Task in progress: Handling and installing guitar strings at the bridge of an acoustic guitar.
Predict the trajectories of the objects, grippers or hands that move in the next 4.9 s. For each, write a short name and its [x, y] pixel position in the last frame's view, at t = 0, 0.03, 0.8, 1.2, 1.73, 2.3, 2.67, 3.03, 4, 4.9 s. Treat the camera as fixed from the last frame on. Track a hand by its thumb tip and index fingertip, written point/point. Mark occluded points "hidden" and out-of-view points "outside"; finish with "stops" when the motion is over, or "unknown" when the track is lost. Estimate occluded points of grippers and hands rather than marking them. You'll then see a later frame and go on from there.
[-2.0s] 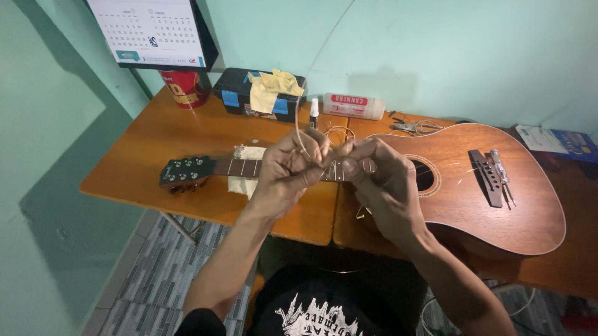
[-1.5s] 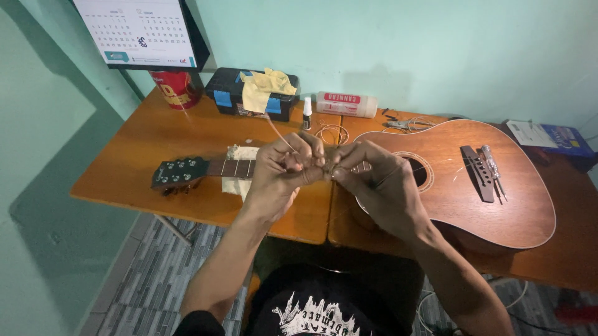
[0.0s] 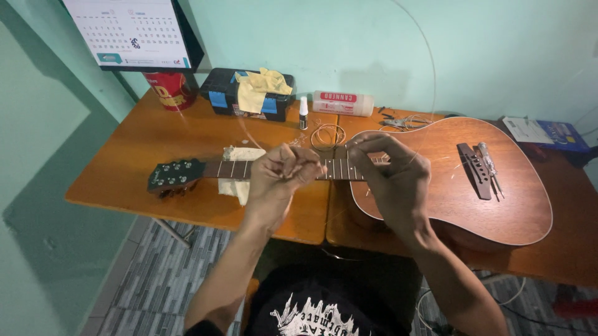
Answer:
long bronze guitar string: [322, 168] [322, 167] [339, 162] [348, 170] [353, 171] [353, 182] [359, 182] [353, 185] [347, 189] [354, 190]
left hand: [318, 165]/[284, 175] [315, 163]/[283, 174] [334, 164]/[333, 154] [340, 174]/[345, 164] [351, 177]/[352, 170] [356, 181]/[353, 182] [355, 187]/[357, 179] [349, 188]/[352, 179] [346, 191]/[349, 187] [349, 193]/[354, 191]
right hand: [351, 153]/[354, 155] [351, 153]/[355, 153] [339, 165]/[340, 168] [346, 175]/[350, 179] [362, 172]/[358, 170] [356, 185]/[354, 175] [365, 183]/[365, 175] [360, 185]/[362, 184] [351, 189]/[352, 201] [360, 189]/[361, 186]

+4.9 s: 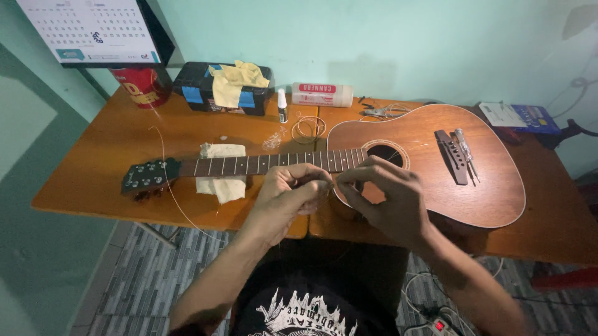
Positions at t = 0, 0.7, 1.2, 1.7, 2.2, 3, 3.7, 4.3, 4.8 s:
right hand: [339, 182]/[339, 179] [339, 185]/[333, 185] [341, 181]/[338, 187] [336, 186]/[336, 177] [347, 183]/[348, 184] [339, 190]/[340, 201] [343, 183]/[347, 195] [340, 193]/[347, 202] [338, 190]/[340, 180]

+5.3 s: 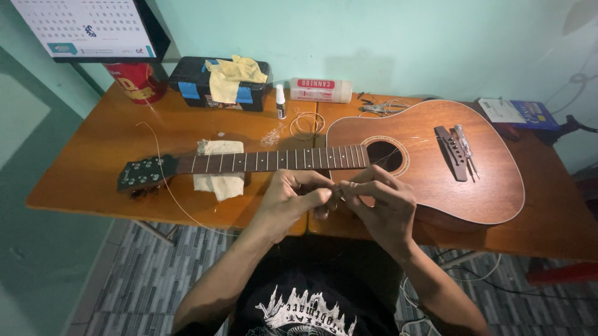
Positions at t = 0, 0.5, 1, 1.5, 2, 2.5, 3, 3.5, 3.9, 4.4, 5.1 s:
left hand: [334, 193]/[339, 188] [330, 192]/[335, 187] [335, 195]/[339, 190] [337, 200]/[341, 204] [334, 205]/[339, 208] [333, 201]/[342, 204] [338, 197]/[341, 203] [335, 201]/[341, 205] [336, 203]/[343, 205] [336, 202]/[345, 204] [338, 205]/[344, 209]
right hand: [339, 184]/[343, 195] [346, 183]/[346, 198] [346, 189]/[343, 198] [340, 187]/[340, 194] [343, 189]/[340, 195] [346, 193]/[341, 199] [341, 194]/[344, 191] [343, 195]/[343, 198] [349, 189]/[348, 201] [347, 192]/[346, 201] [346, 199]/[350, 209]

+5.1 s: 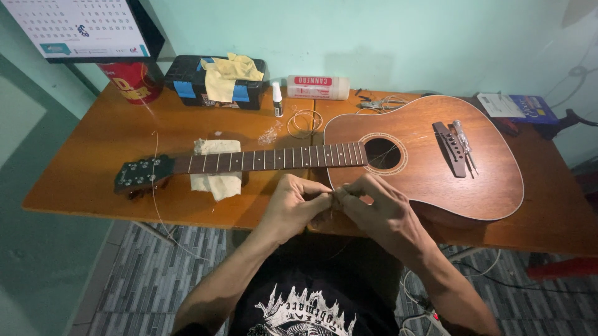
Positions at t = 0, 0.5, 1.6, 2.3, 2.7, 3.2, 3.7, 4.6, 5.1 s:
left hand: [334, 202]/[340, 206] [331, 197]/[340, 201] [332, 203]/[342, 205] [336, 206]/[341, 214] [337, 206]/[337, 220] [337, 206]/[344, 216] [336, 211]/[347, 218] [339, 206]/[344, 214] [341, 211]/[351, 214]
right hand: [342, 196]/[347, 206] [336, 191]/[335, 187] [344, 196]/[343, 202] [343, 193]/[344, 198] [344, 196]/[345, 205] [339, 199]/[342, 197] [347, 195]/[352, 205] [345, 200]/[349, 199] [346, 203]/[352, 204]

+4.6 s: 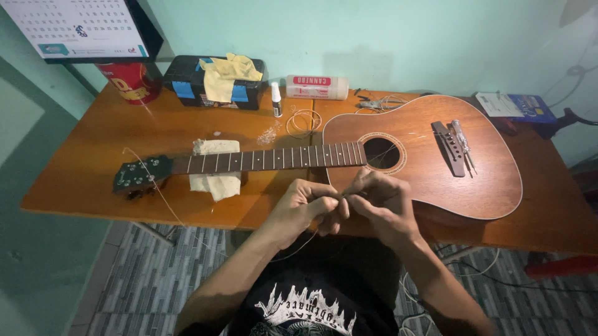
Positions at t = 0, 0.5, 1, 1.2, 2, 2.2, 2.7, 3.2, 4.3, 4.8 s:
long bronze guitar string: [340, 197] [339, 201] [340, 199] [340, 200] [339, 200] [341, 201] [339, 199] [340, 204] [342, 207] [341, 213]
left hand: [338, 205]/[343, 213] [340, 210]/[350, 213] [336, 208]/[342, 217] [339, 207]/[345, 217] [338, 207]/[335, 221] [342, 209]/[338, 221] [336, 206]/[340, 214] [338, 212]/[337, 221] [340, 214]/[345, 224] [343, 219]/[338, 233]
right hand: [344, 199]/[348, 198] [345, 201]/[350, 203] [347, 201]/[355, 211] [345, 200]/[352, 206] [348, 206]/[352, 217] [343, 209]/[353, 215] [340, 202]/[343, 200] [343, 209]/[348, 211] [346, 211]/[354, 215] [348, 219]/[355, 225]

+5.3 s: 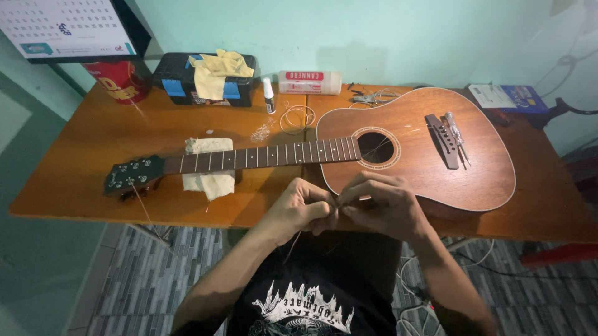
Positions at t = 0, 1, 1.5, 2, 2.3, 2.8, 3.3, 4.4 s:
long bronze guitar string: [335, 204] [335, 207] [337, 208] [338, 209] [339, 210] [342, 211] [343, 217] [338, 204]
left hand: [333, 214]/[336, 222] [334, 214]/[339, 221] [339, 214]/[331, 230] [337, 213]/[331, 224] [339, 214]/[335, 226] [343, 215]/[339, 227] [348, 215]/[341, 228] [336, 210]/[337, 204]
right hand: [339, 209]/[342, 204] [339, 209]/[338, 208] [342, 212]/[338, 210] [341, 212]/[341, 213] [342, 214]/[341, 213] [341, 216]/[341, 214] [342, 219]/[341, 218] [337, 211]/[336, 210]

